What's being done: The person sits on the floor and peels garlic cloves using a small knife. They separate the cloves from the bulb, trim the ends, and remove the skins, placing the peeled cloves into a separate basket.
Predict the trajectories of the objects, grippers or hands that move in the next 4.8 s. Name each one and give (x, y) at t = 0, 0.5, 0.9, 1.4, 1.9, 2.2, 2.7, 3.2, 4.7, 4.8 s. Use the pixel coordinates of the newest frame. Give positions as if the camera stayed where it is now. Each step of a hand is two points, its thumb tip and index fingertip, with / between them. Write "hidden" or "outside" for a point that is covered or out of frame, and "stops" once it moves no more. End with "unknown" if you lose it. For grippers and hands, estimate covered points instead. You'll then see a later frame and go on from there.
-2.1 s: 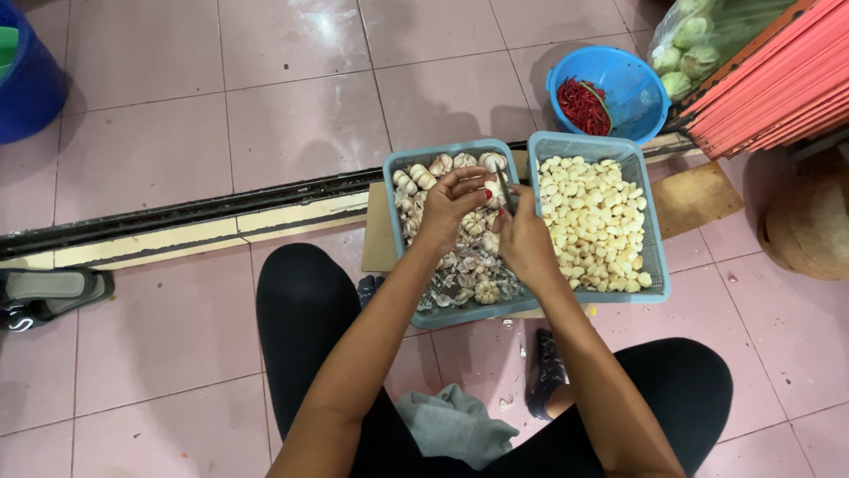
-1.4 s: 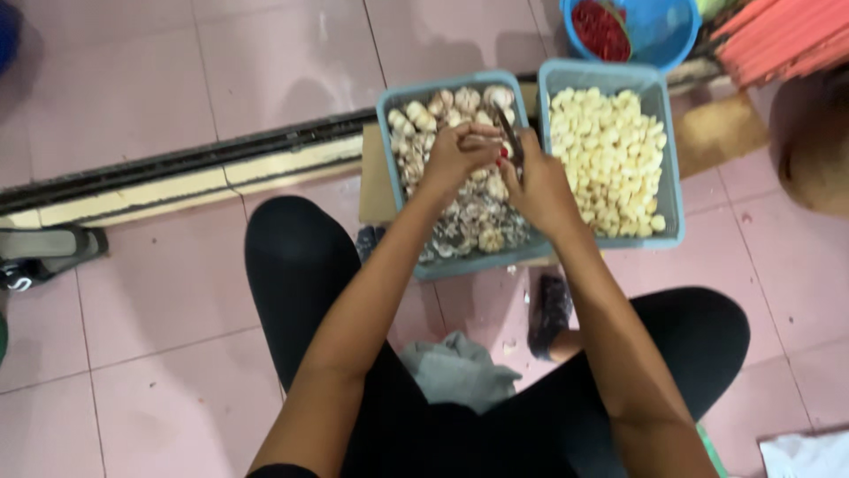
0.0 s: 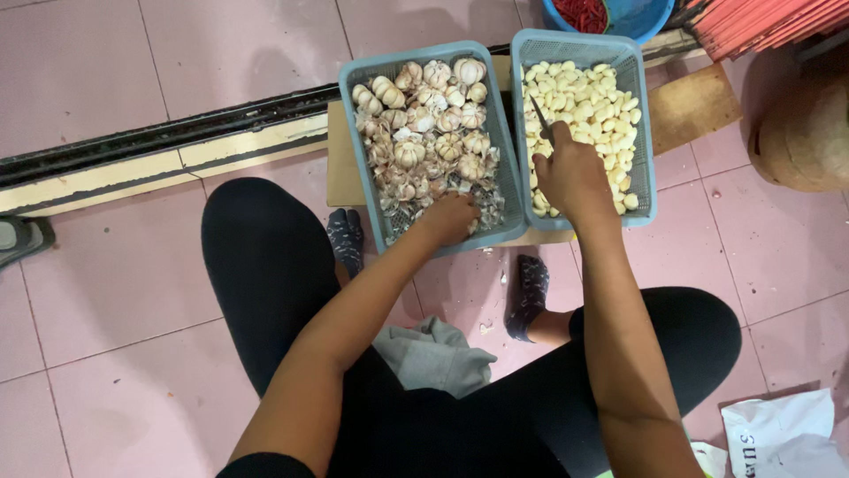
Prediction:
small knife: (547, 130) (512, 163) (492, 165) (467, 136) (472, 173) (480, 167) (481, 152) (493, 156) (514, 123) (518, 113)
partly peeled garlic bulb: (471, 224) (467, 178) (464, 138) (453, 129) (464, 139) (463, 148) (468, 139) (476, 160) stops
garlic clove: hidden hidden hidden hidden hidden hidden hidden (443, 108) (477, 106) (483, 103)
left hand: (466, 224)/(482, 217) (422, 207)/(428, 195) (458, 153)/(455, 123) (431, 121)/(426, 119) (397, 120)/(416, 136) (417, 146)/(405, 149) (446, 136)/(450, 120) (435, 113)/(443, 99) (471, 110)/(475, 96) (475, 108)/(482, 94)
right hand: (538, 156)/(551, 135) (508, 175)/(521, 157) (473, 135)/(472, 138) (448, 113)/(446, 134) (463, 132)/(455, 141) (464, 141)/(460, 147) (464, 131)/(468, 127) (475, 152)/(486, 149) (506, 140)/(514, 118) (513, 124)/(520, 94)

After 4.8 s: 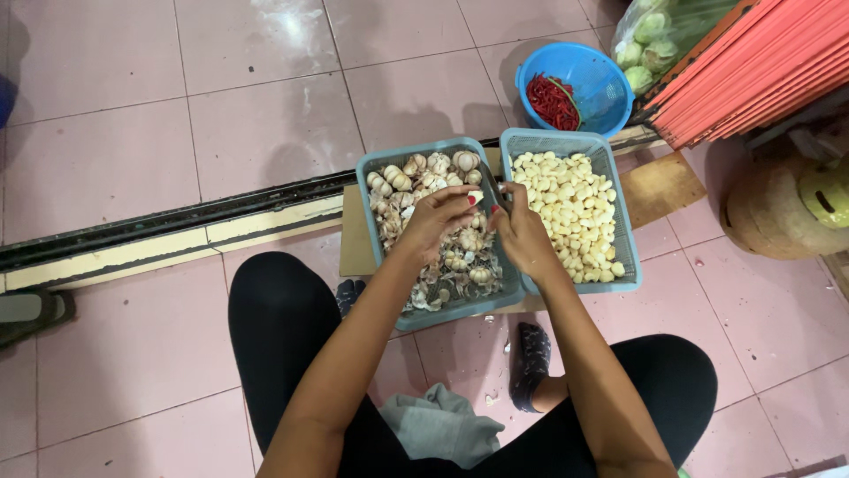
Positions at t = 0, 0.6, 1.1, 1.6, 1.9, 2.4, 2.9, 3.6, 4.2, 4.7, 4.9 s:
small knife: (503, 204) (501, 209) (515, 202) (519, 205) (522, 201) (498, 207) (504, 205) (530, 203) (531, 197) (551, 178) (556, 186)
garlic clove: (475, 197) (484, 201) (485, 203) (491, 204) (488, 203) (486, 199) (492, 200) (503, 200) (518, 188) (536, 171) (541, 183)
left hand: (469, 201)/(474, 190) (477, 205)/(483, 193) (480, 202)/(480, 193) (486, 212)/(494, 195) (481, 213)/(485, 197) (481, 209)/(480, 197) (486, 206)/(488, 194) (500, 207)/(501, 191) (515, 194)/(515, 181) (534, 177)/(535, 165) (539, 189)/(540, 177)
right hand: (500, 213)/(503, 190) (496, 216)/(501, 201) (505, 208)/(509, 200) (507, 207)/(507, 205) (519, 204)/(518, 195) (493, 219)/(497, 197) (499, 216)/(509, 194) (525, 209)/(533, 196) (528, 209)/(535, 192) (546, 187)/(555, 172) (554, 199)/(562, 184)

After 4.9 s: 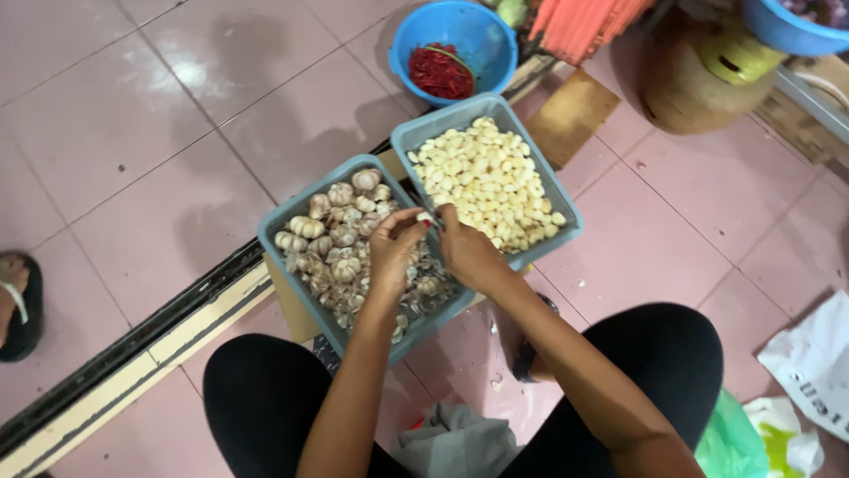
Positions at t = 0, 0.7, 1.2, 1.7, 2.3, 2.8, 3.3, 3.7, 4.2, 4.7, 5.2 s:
small knife: (436, 220) (454, 260) (473, 247) (459, 239) (435, 247) (435, 250) (432, 252) (430, 249) (423, 250) (428, 246) (421, 250)
garlic clove: (424, 218) (408, 281) (432, 263) (434, 237) (419, 237) (421, 239) (419, 242) (411, 239) (405, 234) stops
left hand: (424, 226)/(421, 212) (403, 289)/(401, 273) (429, 271)/(429, 250) (431, 245)/(429, 226) (423, 245)/(416, 229) (421, 247)/(415, 232) (419, 252)/(413, 238) (410, 247)/(406, 233) (405, 244)/(402, 232) (405, 242)/(401, 229) (405, 243)/(401, 225)
right hand: (440, 235)/(442, 215) (466, 292)/(461, 267) (479, 272)/(480, 240) (457, 253)/(466, 224) (433, 262)/(438, 229) (433, 264)/(435, 237) (431, 267)/(434, 243) (430, 264)/(432, 238) (425, 266)/(423, 232) (429, 259)/(427, 228) (424, 266)/(424, 236)

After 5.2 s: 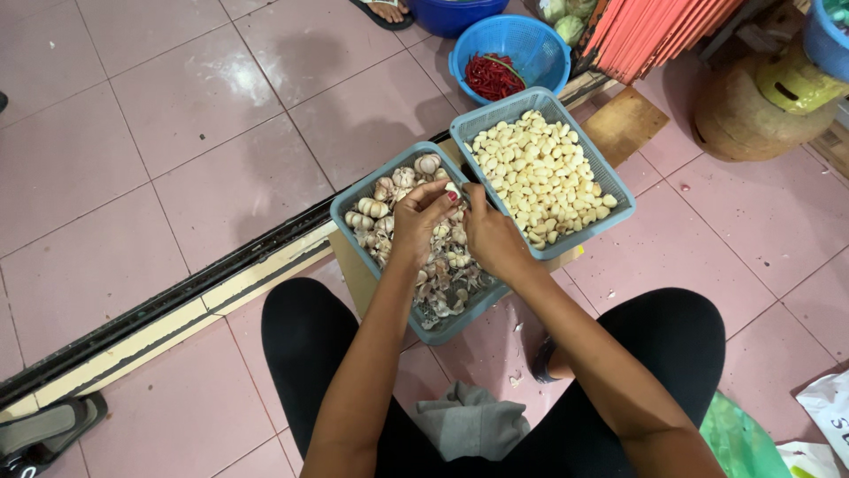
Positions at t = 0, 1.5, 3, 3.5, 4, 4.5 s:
small knife: (464, 200) (470, 197) (548, 171) (514, 200) (522, 233) (490, 251)
left hand: (451, 196)/(449, 182) (447, 201)/(444, 189) (451, 217)/(449, 204) (458, 267)/(469, 254) (436, 260)/(444, 243) (390, 261)/(368, 262)
right hand: (466, 214)/(469, 188) (469, 211)/(472, 185) (545, 188)/(556, 171) (508, 220)/(522, 209) (514, 247)/(529, 240) (483, 268)/(496, 249)

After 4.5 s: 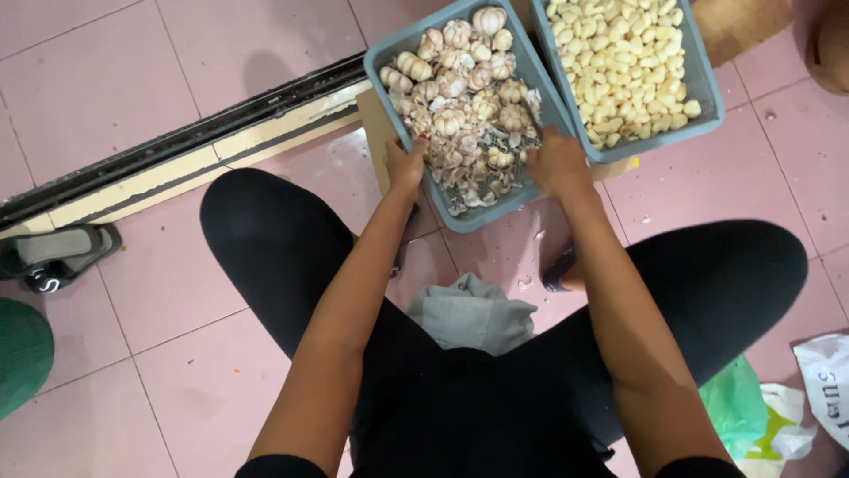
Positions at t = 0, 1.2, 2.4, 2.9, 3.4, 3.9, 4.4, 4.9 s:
small knife: (537, 130) (514, 142) (456, 147) (452, 170) (467, 179) (468, 185) (460, 163) (460, 168)
basket of unpeeled garlic: (466, 113) (468, 137) (436, 162) stops
garlic clove: hidden hidden hidden (425, 189) (431, 178) stops
left hand: (424, 123)/(398, 123) (440, 185)/(415, 185) (431, 193)/(433, 181) (429, 181)/(420, 158) (425, 179)/(428, 158) (436, 185)/(431, 171) (443, 174)/(436, 166) (439, 176)/(439, 167)
right hand: (525, 147)/(545, 130) (508, 159)/(523, 147) (454, 166)/(467, 155) (431, 178)/(435, 167) (435, 171)/(435, 172) (437, 171)/(439, 180) (432, 164)/(439, 166) (437, 173)/(446, 173)

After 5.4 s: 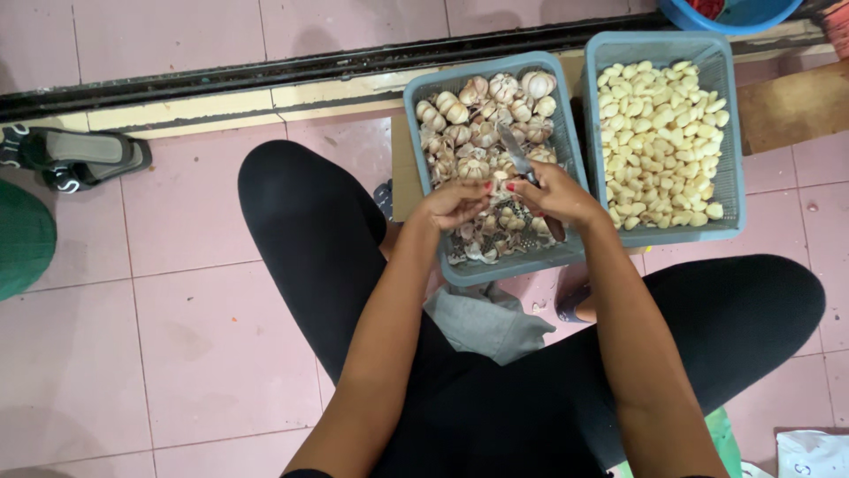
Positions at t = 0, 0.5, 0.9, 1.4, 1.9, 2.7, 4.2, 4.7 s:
small knife: (531, 179) (531, 161) (521, 166) (515, 166) (520, 163) (538, 156) (511, 166) (509, 163)
garlic clove: (499, 185) (503, 171) (509, 167) (508, 175) (509, 171) (506, 167) (501, 162) (502, 159)
left hand: (504, 180)/(509, 177) (500, 164)/(501, 155) (505, 160)/(505, 157) (508, 169)/(504, 163) (507, 167)/(509, 157) (503, 161)/(510, 154) (496, 151)/(502, 145) (496, 153)/(504, 151)
right hand: (508, 186)/(507, 182) (530, 171)/(537, 141) (515, 175)/(521, 149) (513, 175)/(522, 157) (517, 175)/(533, 139) (518, 168)/(519, 160) (514, 178)/(518, 152) (516, 174)/(518, 164)

